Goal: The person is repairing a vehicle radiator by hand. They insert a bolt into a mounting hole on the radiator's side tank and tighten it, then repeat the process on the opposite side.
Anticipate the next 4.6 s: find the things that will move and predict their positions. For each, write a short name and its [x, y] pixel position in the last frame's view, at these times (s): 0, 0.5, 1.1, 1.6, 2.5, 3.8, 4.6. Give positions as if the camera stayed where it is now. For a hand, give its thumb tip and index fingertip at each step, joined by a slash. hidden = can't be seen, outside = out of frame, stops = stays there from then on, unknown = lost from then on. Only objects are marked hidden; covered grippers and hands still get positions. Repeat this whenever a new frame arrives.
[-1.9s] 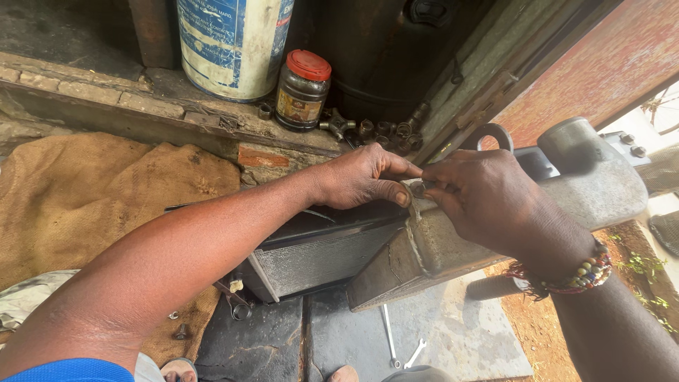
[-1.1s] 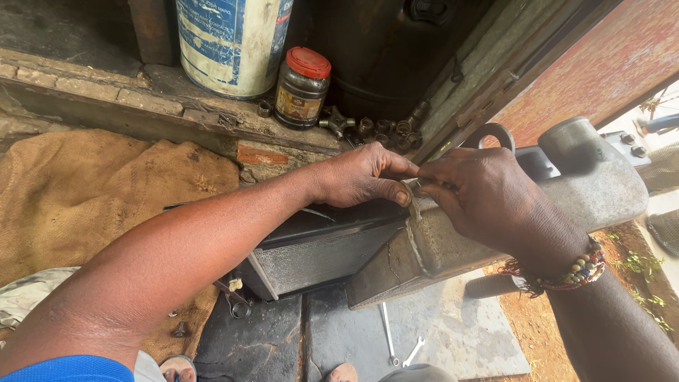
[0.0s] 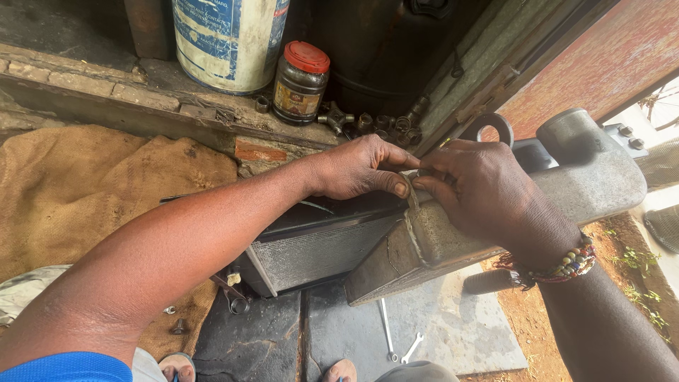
right hand: [422, 184]/[426, 171] [416, 179]/[431, 172] [416, 175]/[419, 166] [424, 176]/[422, 166] [430, 181]/[422, 164] [412, 179]/[437, 178] [423, 169]/[438, 165]

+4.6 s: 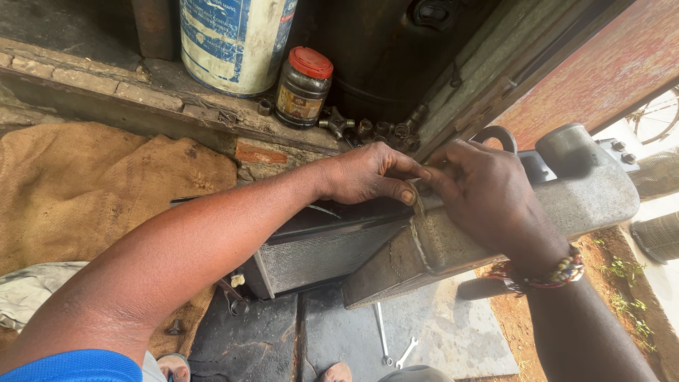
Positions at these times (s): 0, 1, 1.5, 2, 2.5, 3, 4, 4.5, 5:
radiator with grey metal side tank: [426, 237] hidden hidden [426, 239] [446, 232] [456, 230] [434, 234] stops
short steel bolt with washer: hidden hidden hidden [506, 172] hidden hidden [436, 190] [428, 192] [429, 194]

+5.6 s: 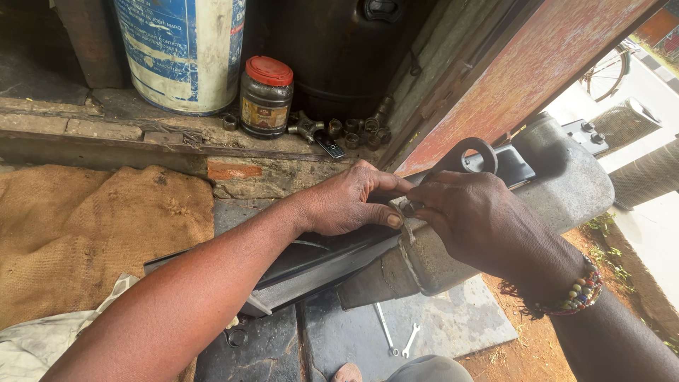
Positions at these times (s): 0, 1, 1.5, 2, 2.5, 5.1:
radiator with grey metal side tank: [417, 244] [413, 243] [414, 242] [412, 245] [427, 244] [400, 252]
short steel bolt with washer: [411, 208] hidden hidden [399, 207] hidden [281, 363]
right hand: [425, 213]/[409, 201] [400, 203]/[420, 204] [399, 198]/[410, 189] [407, 215]/[394, 195] [440, 204]/[432, 172] [294, 366]/[287, 357]

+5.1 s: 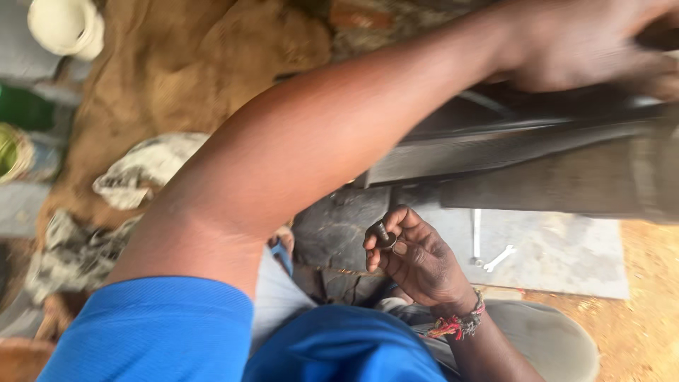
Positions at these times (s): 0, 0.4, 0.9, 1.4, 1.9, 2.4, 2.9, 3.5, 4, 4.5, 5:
radiator with grey metal side tank: [605, 149] [654, 130] [662, 134] [649, 138] [649, 133] [650, 133] [646, 131] stops
short steel bolt with washer: [383, 236] [459, 222] [556, 161] outside outside hidden hidden hidden hidden hidden outside
left hand: outside [658, 95]/outside [656, 94]/outside [668, 90]/outside [678, 86]/outside [668, 92]/outside [670, 85]/outside [656, 94]/outside [659, 90]/outside [663, 89]/outside [651, 91]/outside
right hand: [397, 244]/[391, 232] [481, 238]/[469, 217] outside outside outside outside [678, 24]/outside outside outside outside outside

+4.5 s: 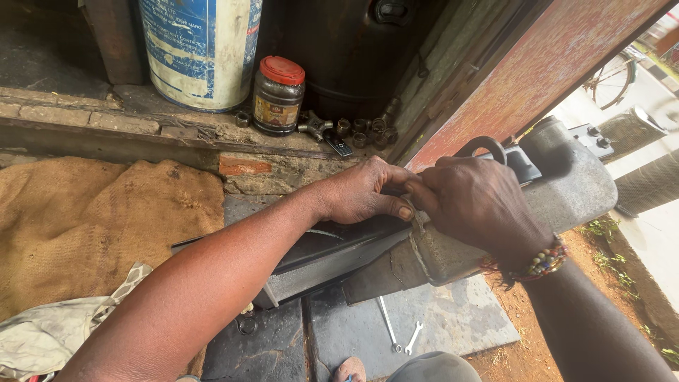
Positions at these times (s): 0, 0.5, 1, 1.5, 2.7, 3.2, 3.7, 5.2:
right hand: [412, 191]/[432, 196] [423, 211]/[414, 190] [431, 201]/[423, 187] [422, 200]/[414, 187] [429, 205]/[423, 201] [421, 202]/[421, 194] [416, 204]/[424, 197] [412, 199]/[431, 190]

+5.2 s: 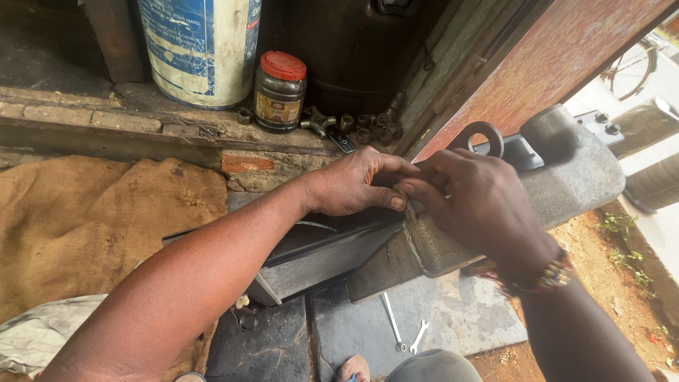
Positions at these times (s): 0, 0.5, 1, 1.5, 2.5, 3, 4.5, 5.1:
radiator with grey metal side tank: [416, 232] [429, 229] [448, 233] [447, 231] [450, 234] stops
left hand: [407, 212]/[422, 177] [414, 208]/[426, 177] [419, 200]/[424, 195] [415, 203]/[428, 199] [417, 197]/[433, 194] [429, 201]/[436, 187] [427, 201]/[432, 193] [428, 200]/[433, 192]
right hand: [406, 191]/[428, 181] [442, 243]/[455, 202] [454, 238]/[464, 203] [453, 238]/[464, 203] [456, 239]/[465, 201] [459, 239]/[467, 204] [458, 232]/[468, 200] [457, 232]/[465, 201]

